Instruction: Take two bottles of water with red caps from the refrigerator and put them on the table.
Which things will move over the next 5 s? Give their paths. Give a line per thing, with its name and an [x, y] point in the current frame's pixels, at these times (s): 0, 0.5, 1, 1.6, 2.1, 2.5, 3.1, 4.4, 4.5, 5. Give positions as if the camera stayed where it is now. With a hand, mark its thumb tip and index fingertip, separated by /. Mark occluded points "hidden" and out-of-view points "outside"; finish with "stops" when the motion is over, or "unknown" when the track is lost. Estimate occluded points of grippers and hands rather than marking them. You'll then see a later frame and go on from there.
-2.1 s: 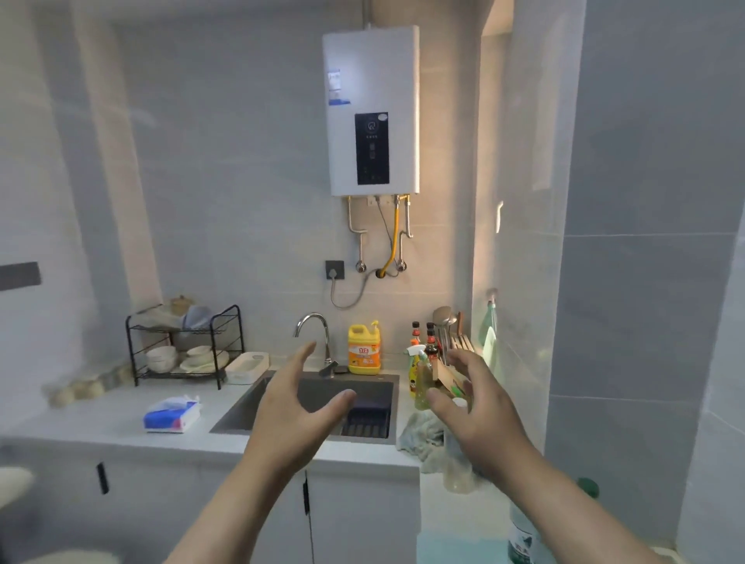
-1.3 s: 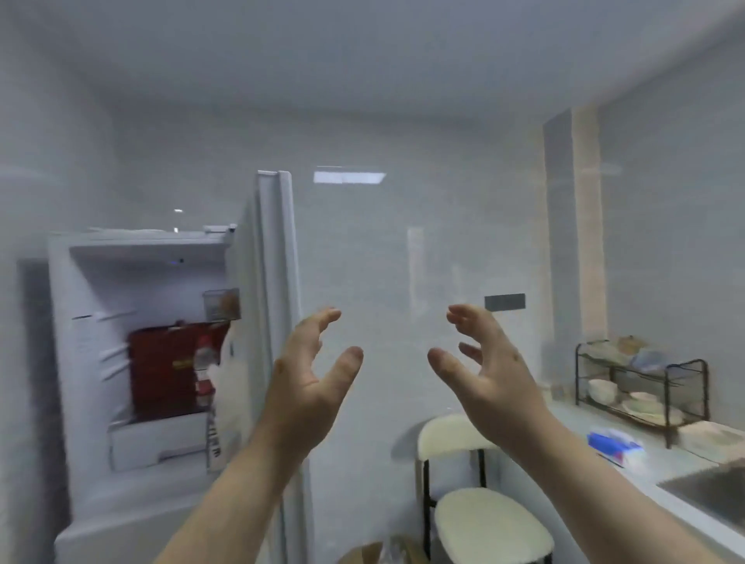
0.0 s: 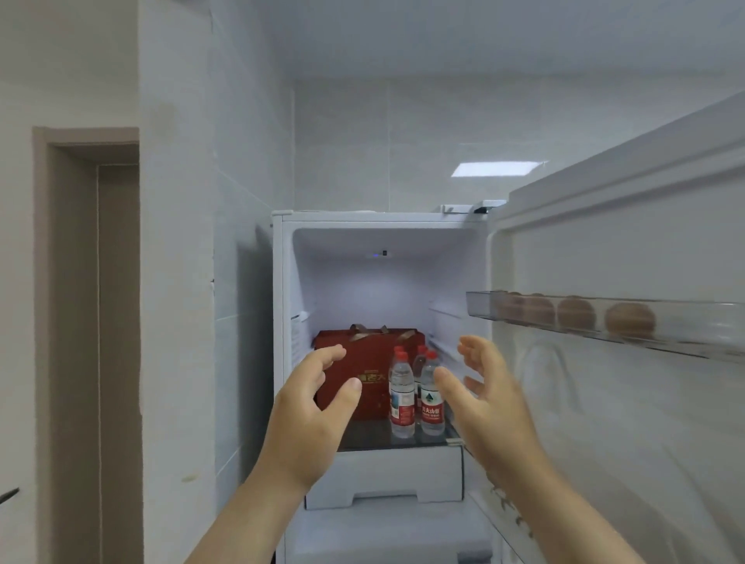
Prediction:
red-capped water bottle: [403, 397] [403, 397] [406, 401] [377, 405] [377, 403] [392, 369] [455, 367] hidden hidden hidden
red-capped water bottle: [432, 394] [432, 394] [432, 394] [429, 390] [415, 389] [412, 354] [489, 361] hidden hidden hidden
left hand: [357, 380]/[351, 346] [383, 368]/[375, 348] [408, 372]/[398, 371] [381, 387]/[369, 380] [381, 388]/[367, 383] [393, 357]/[384, 348] [438, 354]/[457, 330] unknown
right hand: [435, 367]/[452, 337] [418, 348]/[432, 335] [411, 354]/[420, 341] [413, 384]/[427, 382] [398, 386]/[413, 378] [395, 353]/[406, 342] [465, 364]/[473, 341] unknown

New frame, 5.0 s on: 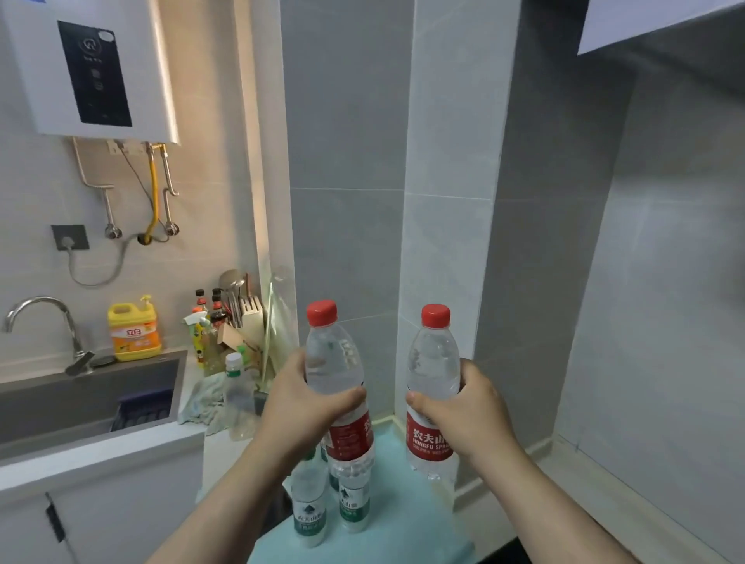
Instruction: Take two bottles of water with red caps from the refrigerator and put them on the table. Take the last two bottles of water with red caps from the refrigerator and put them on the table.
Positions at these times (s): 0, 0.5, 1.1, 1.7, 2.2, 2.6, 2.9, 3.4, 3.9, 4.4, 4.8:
red-capped water bottle: [339, 393] [369, 345] [373, 384] [378, 404] [375, 403] [380, 408] [380, 408] hidden hidden hidden hidden
red-capped water bottle: [433, 393] [409, 370] [392, 400] [395, 423] [394, 416] [393, 395] [393, 395] [393, 395] hidden hidden hidden
left hand: [363, 393]/[338, 355] [382, 358]/[368, 340] [382, 399]/[382, 381] [386, 418]/[382, 403] [382, 404]/[378, 391] [379, 338]/[371, 320] [339, 288]/[319, 253] [3, 271]/outside unknown
right hand: [408, 395]/[430, 371] [400, 384]/[414, 366] [385, 409]/[400, 402] [388, 435]/[403, 428] [388, 423]/[399, 416] [392, 354]/[408, 341] [369, 308]/[382, 288] [97, 262]/[122, 206] unknown

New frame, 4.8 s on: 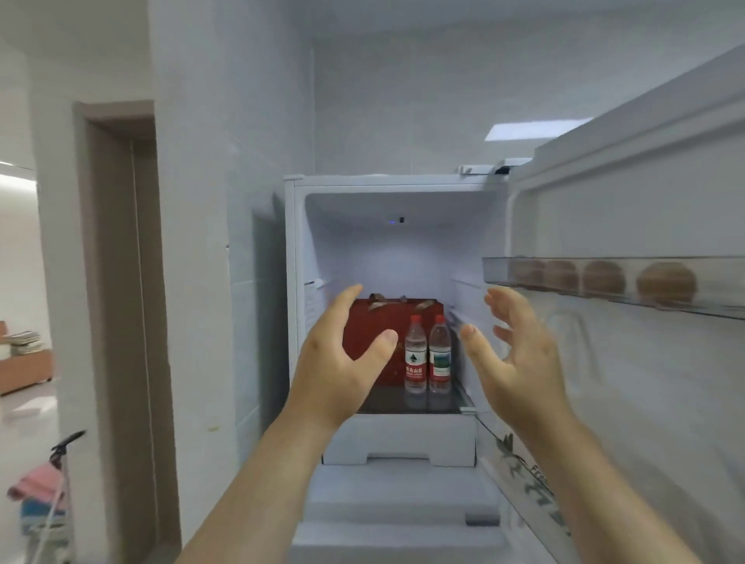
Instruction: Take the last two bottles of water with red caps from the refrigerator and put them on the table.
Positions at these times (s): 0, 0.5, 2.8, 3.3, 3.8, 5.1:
red-capped water bottle: [416, 355] [416, 355] hidden hidden [514, 283] hidden
red-capped water bottle: [440, 355] [440, 355] hidden hidden [608, 316] hidden
left hand: [393, 333]/[366, 281] [385, 317]/[379, 298] unknown
right hand: [461, 324]/[484, 287] [438, 312]/[451, 296] unknown

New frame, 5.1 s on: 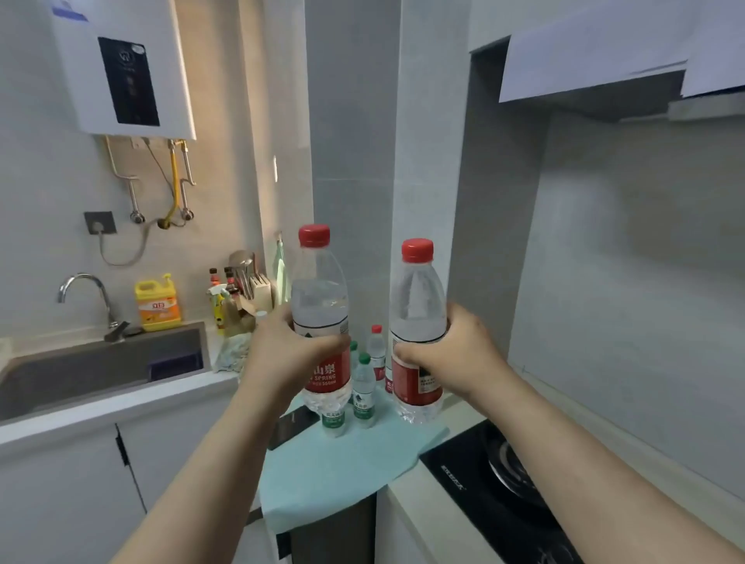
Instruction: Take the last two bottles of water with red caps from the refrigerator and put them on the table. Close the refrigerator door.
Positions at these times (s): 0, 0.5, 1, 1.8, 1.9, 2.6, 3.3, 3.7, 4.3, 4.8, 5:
red-capped water bottle: [321, 323] [355, 377] [347, 403] [345, 403] [345, 403] hidden hidden hidden hidden hidden hidden
red-capped water bottle: [418, 331] [402, 366] [378, 402] [378, 399] [378, 399] hidden hidden hidden hidden hidden hidden
left hand: [349, 344]/[331, 310] [368, 388]/[353, 381] [354, 419]/[346, 415] [339, 386]/[320, 374] [321, 360]/[305, 348] [50, 231]/outside unknown
right hand: [394, 349]/[411, 318] [391, 382]/[397, 367] [372, 417]/[377, 405] [370, 377]/[378, 356] [362, 353]/[370, 329] [173, 244]/[172, 195] unknown

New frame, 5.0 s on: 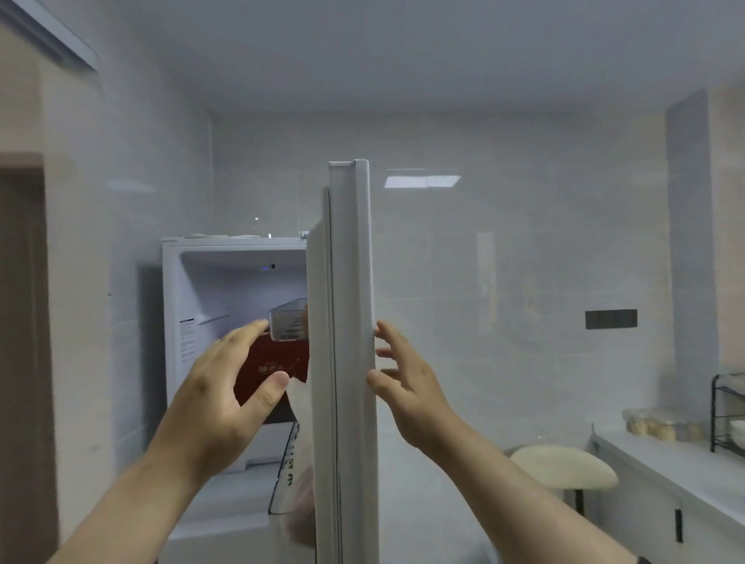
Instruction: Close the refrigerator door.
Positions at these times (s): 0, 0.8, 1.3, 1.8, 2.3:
white refrigerator door: [340, 378] [267, 368] [259, 361] [270, 354] [286, 345]
left hand: [282, 376]/[270, 316] [168, 413]/[140, 345] [151, 375]/[102, 333] [174, 356]/[160, 323] [186, 350]/[174, 319]
right hand: [367, 370]/[372, 321] [231, 320]/[228, 277] [212, 325]/[214, 289] [244, 323]/[244, 296] [250, 322]/[248, 296]

